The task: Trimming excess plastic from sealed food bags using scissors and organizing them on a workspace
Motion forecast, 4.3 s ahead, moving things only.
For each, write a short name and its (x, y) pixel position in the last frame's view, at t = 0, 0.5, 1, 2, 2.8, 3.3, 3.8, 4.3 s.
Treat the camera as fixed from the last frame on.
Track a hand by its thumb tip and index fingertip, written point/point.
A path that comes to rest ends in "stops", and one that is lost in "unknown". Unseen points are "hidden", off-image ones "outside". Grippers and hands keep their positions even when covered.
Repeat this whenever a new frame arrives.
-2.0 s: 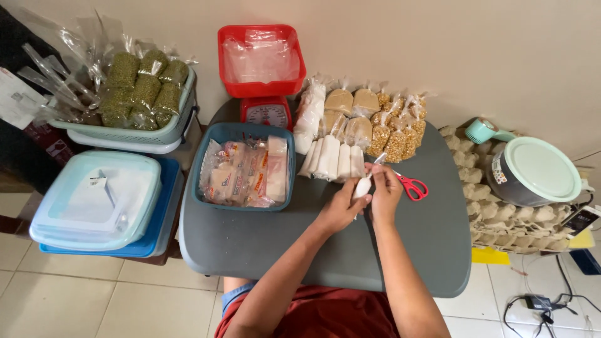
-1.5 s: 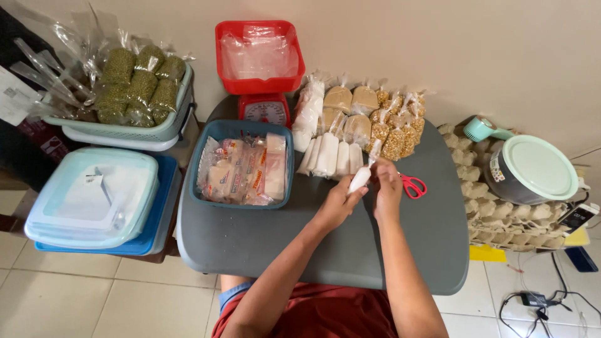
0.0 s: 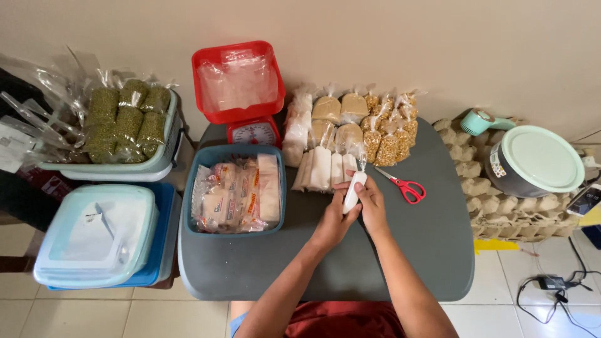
small white powder packet: (354, 191) (355, 193) (355, 192) (270, 151) (45, 86) (91, 91) (107, 83) (102, 79)
left hand: (361, 204)/(352, 194) (363, 209)/(354, 194) (355, 205)/(358, 205) (283, 165)/(263, 150) (58, 87)/(33, 83) (94, 104)/(80, 92) (94, 104)/(96, 101) (80, 76)/(87, 80)
right hand: (351, 181)/(344, 170) (356, 181)/(343, 174) (354, 190)/(359, 172) (329, 204)/(329, 195) (324, 203)/(322, 199) stops

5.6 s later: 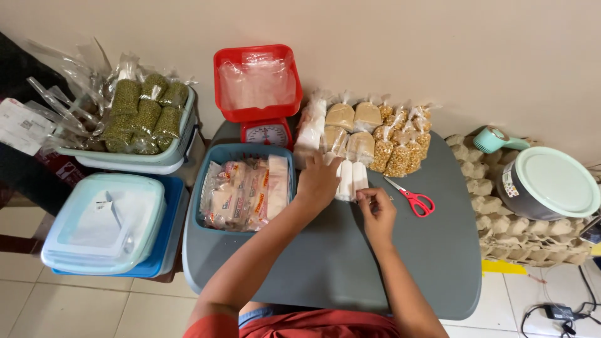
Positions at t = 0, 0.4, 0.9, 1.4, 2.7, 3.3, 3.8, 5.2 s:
small white powder packet: hidden hidden hidden (343, 180) (160, 118) (70, 81) (119, 81) (88, 90)
small white powder packet: (361, 177) (361, 177) (359, 180) (361, 181) (361, 179) (342, 185) (332, 185) (261, 180)
left hand: (339, 179)/(336, 159) (329, 178)/(329, 165) (329, 169)/(329, 162) (337, 186)/(342, 168) (157, 120)/(142, 95) (67, 90)/(75, 80) (112, 93)/(101, 80) (263, 209)/(264, 192)
right hand: (359, 193)/(359, 194) (355, 193)/(363, 186) (351, 189)/(365, 174) (362, 186)/(365, 171) (366, 180)/(361, 175) (342, 181)/(345, 173) (330, 180)/(332, 171) (280, 192)/(282, 180)

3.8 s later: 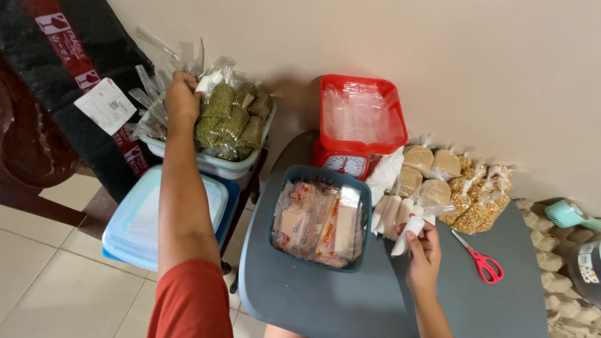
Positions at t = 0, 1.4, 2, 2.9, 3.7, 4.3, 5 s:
small white powder packet: (207, 84) (204, 99) (204, 99) (204, 99) hidden hidden hidden
small white powder packet: (408, 236) (362, 228) (179, 80) (194, 101) (210, 108) stops
left hand: (199, 94)/(193, 80) (363, 262)/(371, 246) (190, 102)/(190, 80) (183, 109)/(193, 94) (303, 159)/(302, 142) (411, 256)/(422, 234) (430, 235)/(412, 217)
right hand: (410, 233)/(412, 222) (376, 243)/(377, 229) (372, 245)/(369, 236) (371, 234)/(368, 229) (435, 231)/(447, 223) (395, 227)/(424, 209) (409, 234)/(431, 209)

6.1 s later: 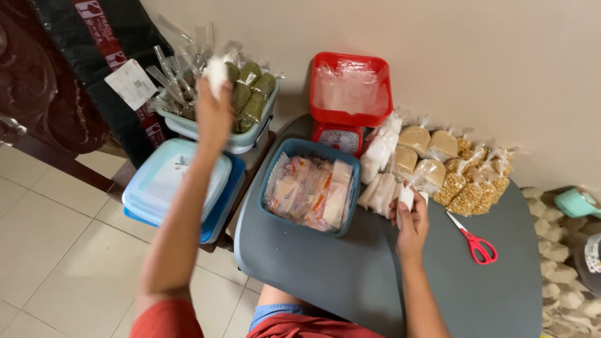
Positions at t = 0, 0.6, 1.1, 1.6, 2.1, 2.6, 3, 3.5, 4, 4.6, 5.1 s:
small white powder packet: (217, 76) (204, 76) (208, 77) (206, 78) (210, 75) (210, 75) (210, 75) (210, 75) (210, 75) hidden hidden
small white powder packet: (405, 202) (407, 204) (407, 203) (406, 205) (406, 205) (400, 196) (316, 136) (180, 63) (188, 71) (204, 84) (202, 86)
small white powder packet: hidden hidden hidden hidden hidden hidden (418, 204) (420, 208) (432, 203) (439, 198) (423, 196)
left hand: (229, 82)/(223, 79) (198, 81)/(200, 78) (208, 93)/(203, 89) (199, 90)/(195, 85) (294, 123)/(309, 118) (401, 207)/(405, 182) (329, 148)/(314, 124) (189, 66)/(175, 53) (192, 76)/(183, 66) (193, 85)/(191, 78) (264, 100)/(264, 86)
right hand: (402, 203)/(407, 185) (403, 200)/(409, 183) (403, 200)/(410, 182) (403, 202)/(409, 183) (406, 204)/(418, 187) (416, 201)/(414, 191) (413, 205)/(427, 199) (420, 206)/(433, 193) (435, 199)/(449, 187) (442, 196)/(463, 188) (424, 197)/(446, 189)

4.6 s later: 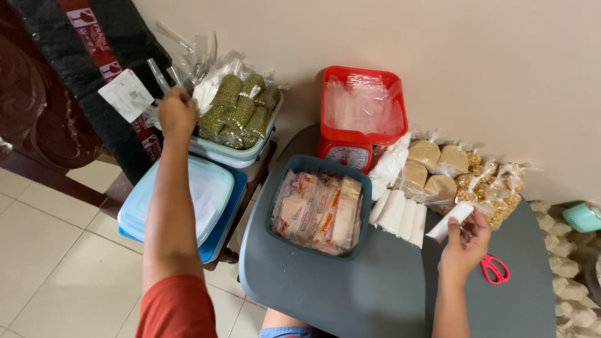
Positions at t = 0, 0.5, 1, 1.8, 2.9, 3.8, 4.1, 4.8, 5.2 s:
small white powder packet: (451, 221) (437, 221) (424, 228) (401, 243) (169, 90) (197, 114) (200, 121) stops
small white powder packet: (419, 224) hidden hidden hidden (420, 225) (423, 223) (432, 219) (429, 218) (428, 222)
left hand: (191, 100)/(188, 93) (274, 130)/(274, 115) (417, 244)/(428, 228) (402, 255)/(408, 244) (176, 98)/(172, 83) (193, 125)/(190, 117) (183, 117)/(179, 109) (430, 231)/(447, 221) (438, 225)/(453, 214)
right hand: (455, 219)/(476, 211) (438, 223)/(461, 214) (426, 227)/(441, 218) (439, 223)/(427, 229) (418, 225)/(428, 217) (422, 221)/(431, 220) (429, 217)/(438, 215) (424, 223)/(436, 210) (408, 226)/(432, 216)

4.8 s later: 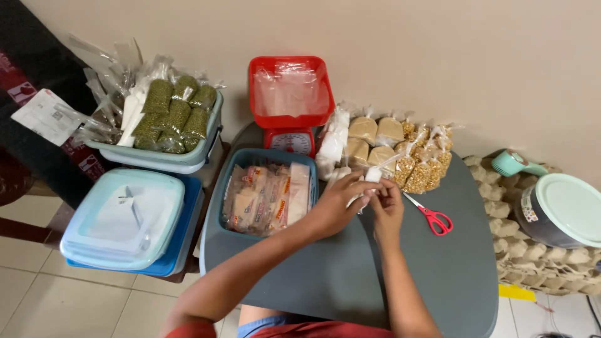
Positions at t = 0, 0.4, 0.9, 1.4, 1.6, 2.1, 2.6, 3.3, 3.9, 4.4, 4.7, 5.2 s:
small white powder packet: (366, 184) (365, 188) (347, 170) (256, 141) (154, 108) (128, 108) (123, 110) (118, 122) stops
small white powder packet: hidden hidden (355, 191) (358, 189) (358, 190) (358, 187) (363, 186) (373, 179) (366, 181) (340, 157) (245, 90) (97, 71)
left hand: (368, 196)/(380, 183) (374, 189)/(385, 176) (350, 172)/(363, 155) (262, 140)/(263, 118) (163, 102)/(159, 79) (123, 116)/(123, 101) (118, 121)/(118, 105) (106, 128)/(94, 114) (369, 187)/(380, 178) (342, 162)/(353, 152) (252, 110)/(254, 98) (96, 86)/(105, 70)
right hand: (369, 192)/(378, 178) (356, 197)/(375, 183) (351, 198)/(361, 189) (353, 198)/(356, 185) (354, 198)/(356, 186) (357, 194)/(357, 184) (362, 192)/(365, 181) (376, 186)/(385, 177) (366, 191)/(384, 185) (337, 196)/(348, 180) (327, 205)/(332, 185) (329, 199)/(331, 183)

